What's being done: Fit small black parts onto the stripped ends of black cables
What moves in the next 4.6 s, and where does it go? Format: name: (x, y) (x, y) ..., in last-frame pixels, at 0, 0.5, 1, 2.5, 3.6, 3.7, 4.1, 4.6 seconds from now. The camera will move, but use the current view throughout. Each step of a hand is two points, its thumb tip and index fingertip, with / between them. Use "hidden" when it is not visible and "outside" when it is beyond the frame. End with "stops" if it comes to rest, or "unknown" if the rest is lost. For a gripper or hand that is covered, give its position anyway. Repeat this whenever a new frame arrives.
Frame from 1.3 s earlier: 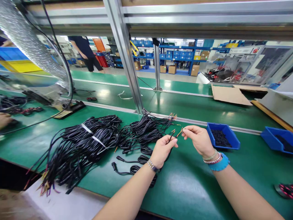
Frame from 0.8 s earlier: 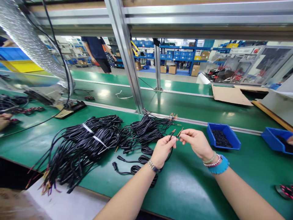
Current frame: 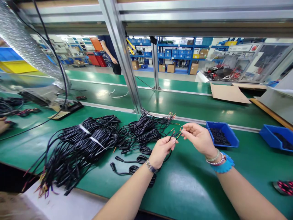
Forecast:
bunch of coiled black cables: (143, 161) (144, 161) (143, 160) (142, 161) (189, 115) (182, 114) (175, 121) (185, 103)
coiled black cable with connector: hidden hidden hidden hidden hidden hidden (166, 136) (142, 159)
left hand: (176, 139)/(177, 143) (177, 140)/(176, 143) (177, 140)/(174, 144) (172, 136)/(175, 141) (177, 142)/(173, 119) (183, 128)/(179, 110) (166, 111)/(170, 111) (144, 123)/(150, 127)
right hand: (182, 133)/(182, 129) (213, 127)/(211, 129) (214, 135)/(213, 136) (178, 139)/(177, 139) (188, 73)/(190, 81) (181, 77)/(184, 85) (176, 87)/(180, 93) (189, 64)/(192, 69)

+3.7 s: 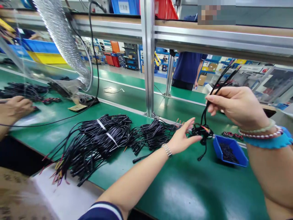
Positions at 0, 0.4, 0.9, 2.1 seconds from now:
bunch of coiled black cables: (203, 128) (192, 133) (202, 117) (181, 109)
coiled black cable with connector: hidden (182, 145) (164, 164) (160, 146)
left hand: (199, 140)/(195, 122) (184, 122)/(187, 122) (166, 130)/(170, 135) (164, 155)/(165, 143)
right hand: (208, 98)/(209, 103) (199, 103)/(201, 108) (210, 84)/(212, 88) (211, 123)/(211, 126)

